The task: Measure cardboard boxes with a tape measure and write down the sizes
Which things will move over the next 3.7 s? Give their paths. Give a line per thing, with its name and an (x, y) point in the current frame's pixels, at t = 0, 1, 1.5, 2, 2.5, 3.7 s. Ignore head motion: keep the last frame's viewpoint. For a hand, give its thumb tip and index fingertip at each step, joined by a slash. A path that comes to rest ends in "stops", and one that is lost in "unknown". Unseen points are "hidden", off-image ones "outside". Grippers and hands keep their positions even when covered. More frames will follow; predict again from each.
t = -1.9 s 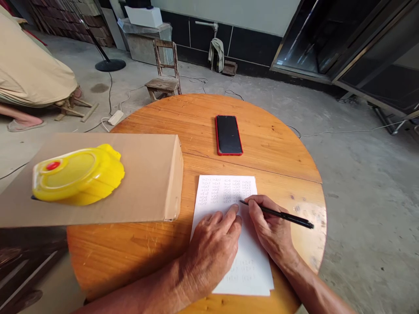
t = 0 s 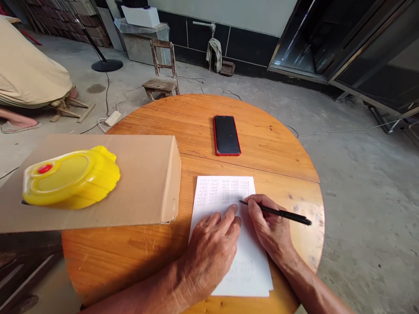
black pen: (276, 212) (278, 205) (288, 203) (252, 225) (246, 223) hidden
brown cardboard box: (98, 183) (98, 183) (98, 183) (98, 183) (98, 183) (109, 195)
left hand: (230, 233)/(240, 221) (229, 230)/(238, 222) (217, 296)/(227, 266) (216, 281)/(225, 261) (208, 276)/(224, 263) outside/(31, 176)
right hand: (251, 201)/(246, 204) (262, 188)/(258, 181) (282, 197)/(270, 186) (267, 223)/(248, 209) (282, 217)/(267, 204) (36, 207)/(78, 150)

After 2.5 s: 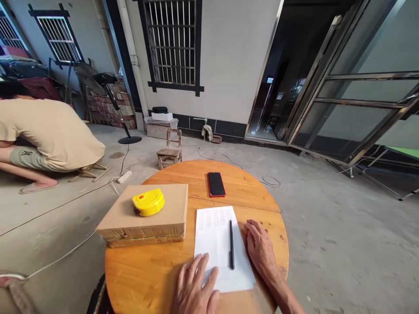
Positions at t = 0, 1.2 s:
left hand: (205, 286)/(216, 270) (108, 215)/(117, 207)
right hand: (252, 234)/(243, 227) (138, 212)/(151, 191)

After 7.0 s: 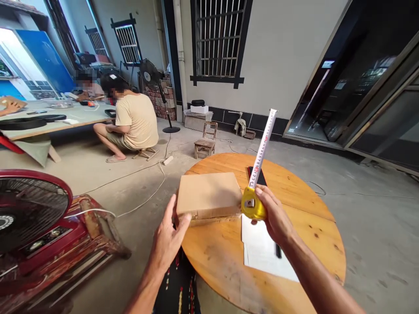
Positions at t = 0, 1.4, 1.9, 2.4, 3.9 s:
black pen: (278, 248) (278, 248) (278, 248) (278, 248) (317, 228)
yellow tape measure: (253, 204) hidden (248, 244) (210, 186) (211, 181)
left hand: (186, 214)/(174, 196) (177, 205)/(175, 189) (210, 212)/(212, 206) (197, 206)/(199, 195) (280, 251)/(285, 240)

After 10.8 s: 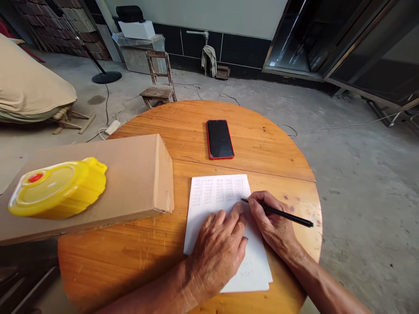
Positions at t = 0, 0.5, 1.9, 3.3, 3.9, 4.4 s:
black pen: (278, 212) (277, 212) (276, 212) (285, 216) (284, 221) (278, 218)
white paper sheets: (227, 232) (227, 232) (227, 232) (227, 232) (219, 236) (219, 236)
left hand: (244, 238)/(245, 218) (243, 237)/(246, 218) (243, 237)/(246, 219) (240, 237)/(244, 221) (237, 242)/(242, 231) (238, 236)/(245, 217)

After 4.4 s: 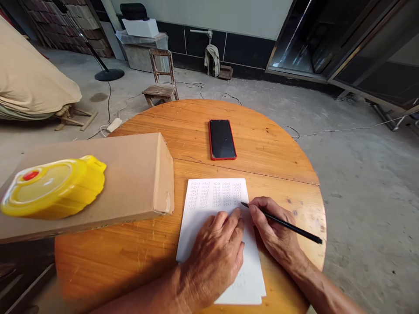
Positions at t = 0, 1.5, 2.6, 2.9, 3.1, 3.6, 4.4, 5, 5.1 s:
left hand: (239, 239)/(247, 220) (238, 241)/(243, 231) (239, 240)/(244, 229) (238, 240)/(246, 229) (239, 241)/(244, 233) (239, 240)/(245, 223) stops

